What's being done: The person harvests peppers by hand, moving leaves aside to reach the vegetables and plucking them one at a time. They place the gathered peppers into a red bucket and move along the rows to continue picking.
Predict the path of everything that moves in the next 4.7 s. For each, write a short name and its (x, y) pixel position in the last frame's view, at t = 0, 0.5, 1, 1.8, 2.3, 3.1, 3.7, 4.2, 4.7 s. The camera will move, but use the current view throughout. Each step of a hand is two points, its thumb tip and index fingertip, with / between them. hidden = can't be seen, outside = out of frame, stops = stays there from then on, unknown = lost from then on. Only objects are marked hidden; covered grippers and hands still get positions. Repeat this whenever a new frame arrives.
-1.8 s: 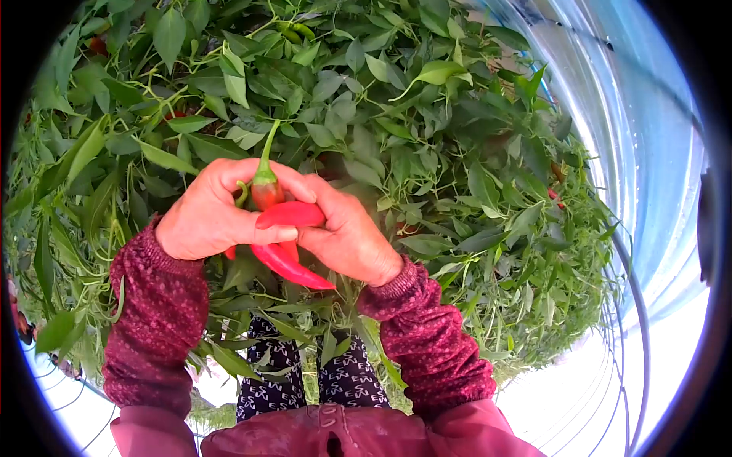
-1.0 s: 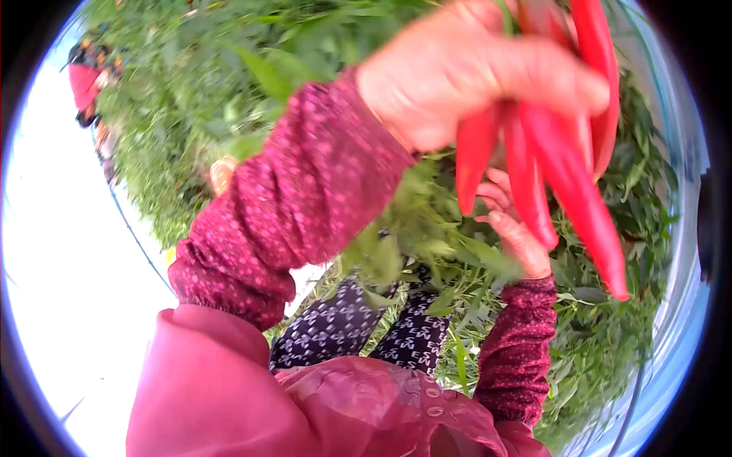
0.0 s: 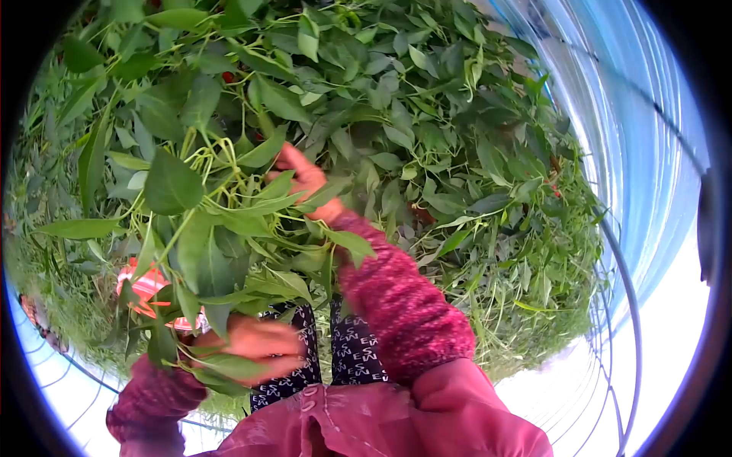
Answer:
left hand: (281, 348)/(287, 337) (286, 91)/(304, 73) (358, 127)/(368, 118) (395, 101)/(383, 96) (327, 109)/(325, 99) (328, 83)/(322, 76) (315, 71)/(317, 80) (318, 60)/(329, 73) (336, 59)/(344, 69)
right hand: (269, 181)/(271, 144) (400, 141)/(393, 130) (495, 132)/(499, 127) (499, 141)/(501, 129) (500, 140)/(497, 125) (309, 83)/(301, 71) (486, 102)/(480, 98) (428, 120)/(424, 111) (363, 89)/(356, 76)

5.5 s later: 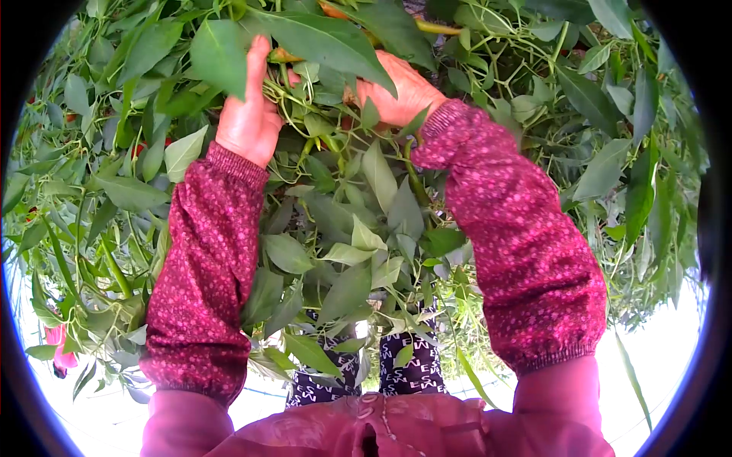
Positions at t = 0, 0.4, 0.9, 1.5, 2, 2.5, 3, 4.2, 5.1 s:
bunch of red chili peppers: hidden (454, 97) (370, 117) (365, 112) (390, 99) (399, 164) (496, 147) (348, 235) (487, 163)
left hand: (256, 44)/(277, 44) (226, 55)/(249, 51) (233, 63)/(256, 61) (248, 66)/(267, 63) (281, 28)/(289, 33) (340, 80)/(341, 58) (252, 142)/(256, 116) (366, 156)/(359, 149) (382, 194)/(388, 186)
right hand: (342, 89)/(324, 81) (440, 117)/(433, 100) (357, 128)/(359, 126) (341, 133)/(340, 133) (359, 118)/(361, 116) (374, 161)/(386, 150) (433, 131)/(433, 111) (366, 242)/(354, 215) (452, 166)/(453, 147)

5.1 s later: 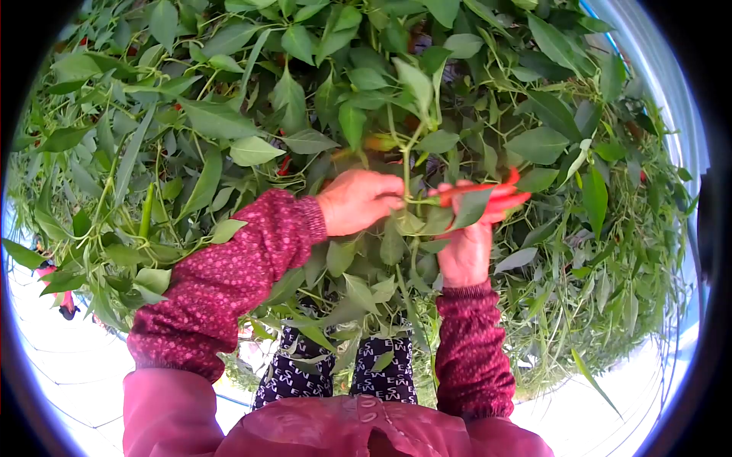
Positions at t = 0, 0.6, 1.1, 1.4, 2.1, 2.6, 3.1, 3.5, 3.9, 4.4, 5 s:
bunch of red chili peppers: (486, 200) (459, 128) (470, 137) (452, 138) (392, 82) (427, 81) (405, 74) (403, 76) (399, 81) (390, 88) (386, 214)
left hand: (395, 208)/(400, 202) (419, 199)/(425, 184) (357, 102)/(350, 91) (384, 139)/(389, 118) (364, 148)/(379, 136) (347, 139)/(353, 125) (376, 106)/(388, 105) (382, 101)/(393, 103) (367, 100)/(379, 98) (344, 101)/(340, 129) (344, 179)/(365, 180)
right hand: (459, 197)/(461, 181) (447, 129)/(443, 130) (458, 130)/(449, 125) (431, 147)/(429, 135) (405, 108)/(409, 99) (416, 101)/(425, 80) (406, 103)/(415, 83) (396, 98)/(408, 80) (388, 100)/(397, 84) (379, 107)/(398, 88) (369, 219)/(368, 182)

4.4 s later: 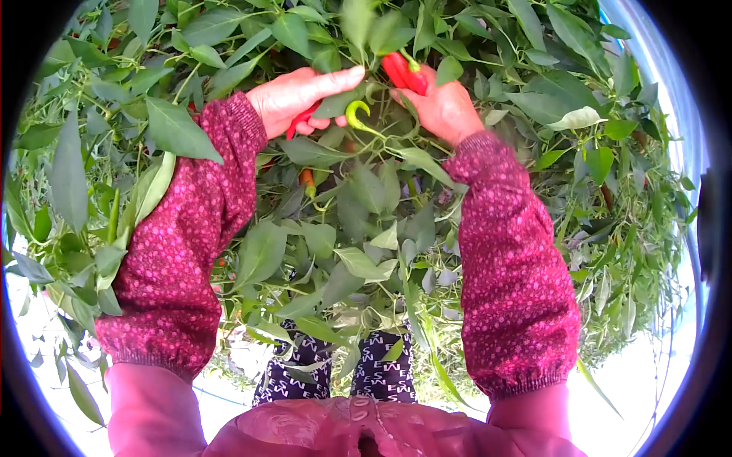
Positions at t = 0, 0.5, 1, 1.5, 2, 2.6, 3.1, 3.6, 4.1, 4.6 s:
bunch of red chili peppers: (405, 74) (408, 200) (371, 216) (332, 210) (333, 223) (438, 348) (367, 338) (342, 339) (351, 354) (351, 345)
small bunch of red chili peppers: hidden hidden hidden hidden hidden (294, 237) (294, 237) (343, 246) (364, 331) (417, 241)
left hand: (365, 76)/(353, 110) (365, 157)/(385, 162) (226, 129)/(230, 110) (251, 122)/(255, 114) (215, 169)/(217, 159) (292, 313)/(302, 298) (322, 330)/(332, 314) (344, 271)/(332, 258) (365, 327)/(357, 319) (401, 262)/(394, 250)
right hand: (394, 92)/(412, 77) (392, 203)/(386, 165) (358, 222)/(356, 196) (310, 240)/(303, 212) (320, 247)/(306, 212) (407, 380)/(397, 345) (371, 372)/(365, 343) (356, 360)/(362, 339) (364, 364)/(365, 341) (364, 356)/(371, 334)

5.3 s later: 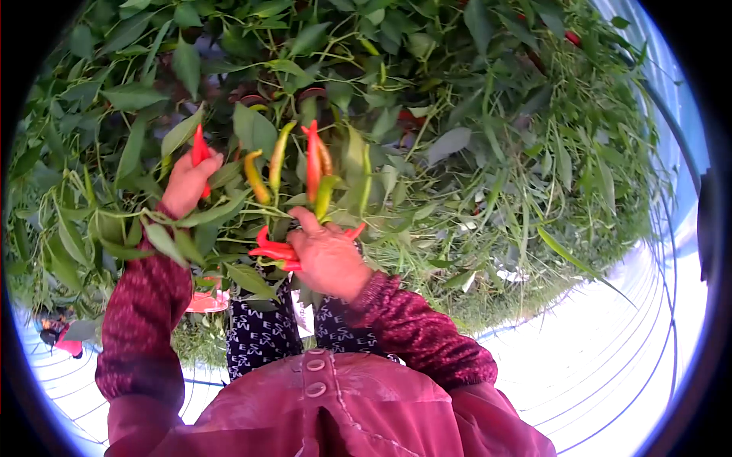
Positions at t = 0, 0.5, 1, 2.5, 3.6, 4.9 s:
bunch of red chili peppers: (278, 250) (277, 238) (273, 235) (263, 226) (182, 219) hidden
small bunch of red chili peppers: (201, 154) (252, 159) (85, 138) (137, 135) (124, 393) hidden
left hand: (222, 156)/(221, 160) (271, 154)/(262, 142) (95, 149)/(98, 143) (129, 140)/(127, 125) (151, 391)/(150, 378) (165, 321)/(162, 318)
right hand: (304, 262)/(302, 246) (293, 253)/(284, 224) (292, 251)/(281, 221) (280, 243)/(278, 218) (194, 255)/(178, 210) (166, 321)/(164, 311)

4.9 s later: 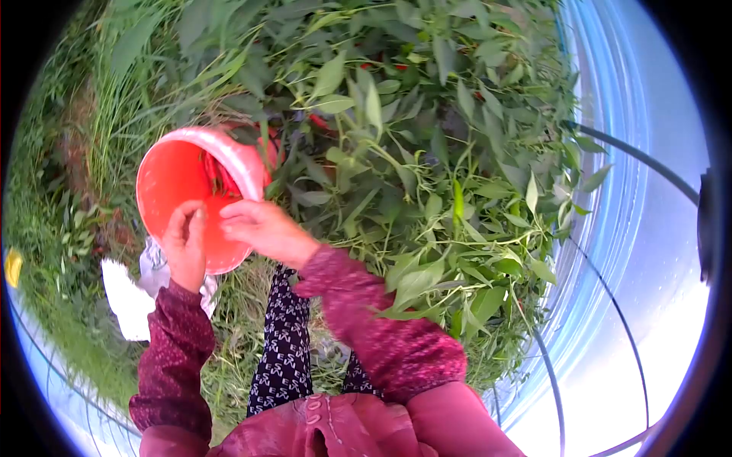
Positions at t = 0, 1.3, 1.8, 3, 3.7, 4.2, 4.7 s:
single red chili pepper: hidden (425, 111) (425, 111) hidden (385, 180) (387, 192) (365, 180)
left hand: (200, 215)/(201, 206) (347, 131)/(374, 110) (371, 105)/(365, 94) (394, 127)/(394, 112) (408, 216)/(405, 207) (353, 169)/(349, 174) (346, 178)/(339, 177)
right hand: (231, 228)/(227, 210) (414, 133)/(418, 102) (423, 124)/(424, 107) (417, 134)/(416, 114) (403, 152)/(399, 140) (406, 155)/(417, 129) (355, 149)/(360, 140)

